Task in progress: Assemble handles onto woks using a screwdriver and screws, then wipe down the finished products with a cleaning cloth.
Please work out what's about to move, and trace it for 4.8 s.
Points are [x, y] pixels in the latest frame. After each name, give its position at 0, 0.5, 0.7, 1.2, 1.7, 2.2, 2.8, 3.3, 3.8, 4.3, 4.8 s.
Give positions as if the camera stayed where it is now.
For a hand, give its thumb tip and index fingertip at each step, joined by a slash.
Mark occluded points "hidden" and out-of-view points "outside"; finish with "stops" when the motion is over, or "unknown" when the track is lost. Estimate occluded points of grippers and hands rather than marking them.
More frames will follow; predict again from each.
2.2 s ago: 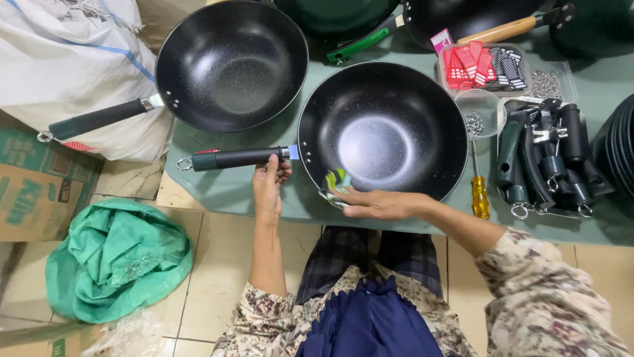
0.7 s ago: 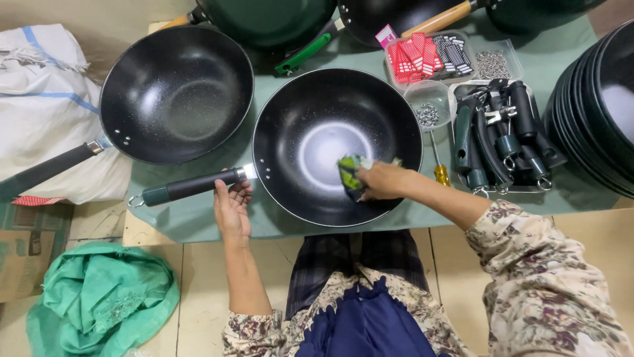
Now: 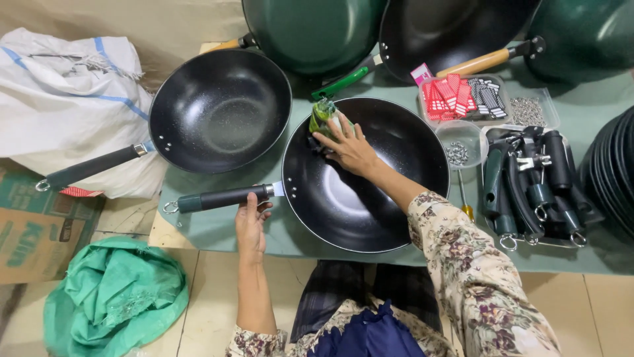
green wok with black interior and black-green handle: [365, 176] [365, 173] [364, 174] [363, 110] [361, 194] [356, 202] [353, 198] [350, 197] stops
green patterned cleaning cloth: [323, 121] [358, 99] [381, 96] [438, 38] [439, 224] [381, 251] [390, 160] [340, 142] [321, 183] [293, 191] [338, 173]
left hand: [250, 192]/[258, 194] [253, 190]/[258, 191] [253, 191]/[258, 191] [244, 158]/[255, 154] [238, 177]/[248, 176] [247, 194]/[255, 192] [246, 195]/[254, 191] [245, 196]/[253, 193] stops
right hand: [325, 157]/[314, 133] [363, 107]/[358, 89] [382, 108]/[388, 98] [446, 51]/[443, 40] [426, 243]/[438, 241] [380, 296]/[374, 256] [384, 151]/[388, 138] [296, 144]/[305, 144] [315, 186]/[308, 165] [285, 215]/[279, 192] [325, 182]/[330, 160]

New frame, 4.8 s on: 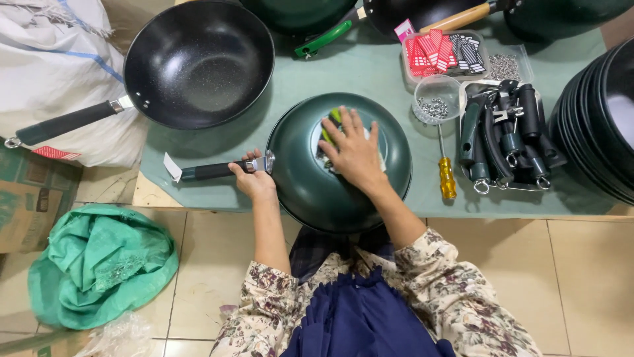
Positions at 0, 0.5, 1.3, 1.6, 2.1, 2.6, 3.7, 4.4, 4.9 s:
green patterned cleaning cloth: [331, 134] [359, 198] [363, 113] [354, 89] [282, 117] [311, 93] [311, 155] [284, 129] [367, 180]
right hand: [318, 143]/[323, 121] [342, 215]/[345, 201] [356, 119]/[357, 101] [348, 72]/[352, 79] [272, 136]/[271, 126] [299, 96]/[302, 90] [303, 173]/[300, 146] [271, 154]/[272, 137] [356, 189]/[362, 168]

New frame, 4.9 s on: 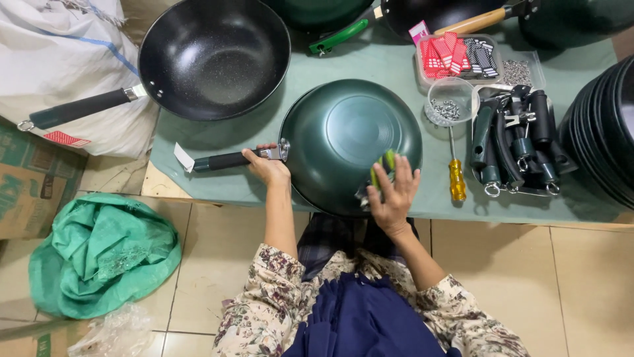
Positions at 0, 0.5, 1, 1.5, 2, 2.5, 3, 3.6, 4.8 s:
green wok with black interior and black-green handle: [351, 148] [347, 148] [349, 146] [353, 143] [347, 142] [346, 142] [348, 145] [349, 150] [338, 160]
green patterned cleaning cloth: [379, 176] [384, 107] [305, 122] [251, 122] [216, 152] [222, 146] [288, 133] [329, 87] [287, 124]
left hand: [244, 148]/[253, 149] [242, 147]/[251, 148] [240, 149]/[249, 148] [203, 170]/[230, 157] [198, 172]/[229, 153] [197, 169]/[229, 146] [224, 155]/[231, 158] [232, 156]/[229, 154] [251, 149]/[253, 158]
right hand: [368, 185]/[375, 164] [388, 88]/[389, 82] [297, 137]/[295, 116] [250, 137]/[251, 115] [225, 167]/[211, 154] [224, 160]/[213, 146] [283, 148]/[275, 131] [327, 83]/[328, 75] [280, 131]/[273, 117]

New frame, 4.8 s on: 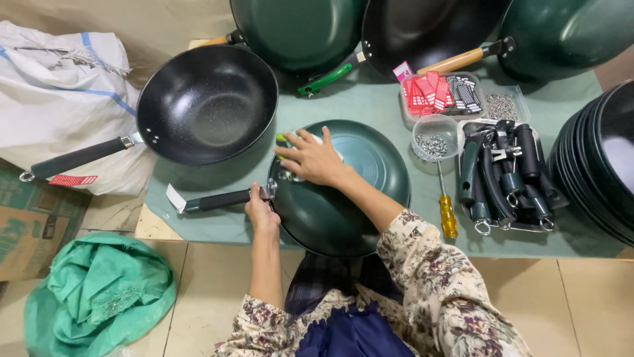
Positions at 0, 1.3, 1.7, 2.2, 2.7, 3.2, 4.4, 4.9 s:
green wok with black interior and black-green handle: [339, 187] [346, 152] [343, 153] [347, 173] [351, 174] [356, 164] [357, 165] [354, 169]
green patterned cleaning cloth: [287, 157] [423, 101] [433, 126] [406, 206] [345, 198] [298, 170] [384, 182] [376, 232]
left hand: [255, 180]/[257, 187] [237, 176]/[241, 174] [235, 143]/[241, 146] [245, 163]/[247, 165] [251, 158]/[250, 157] [259, 157]/[255, 155] [260, 156]/[257, 155] [257, 160]/[255, 159]
right hand: [281, 163]/[274, 150] [414, 102]/[410, 87] [439, 101]/[422, 113] [397, 198]/[408, 199] [347, 230]/[343, 206] [287, 189]/[290, 168] [358, 216]/[371, 188] [399, 251]/[373, 240]

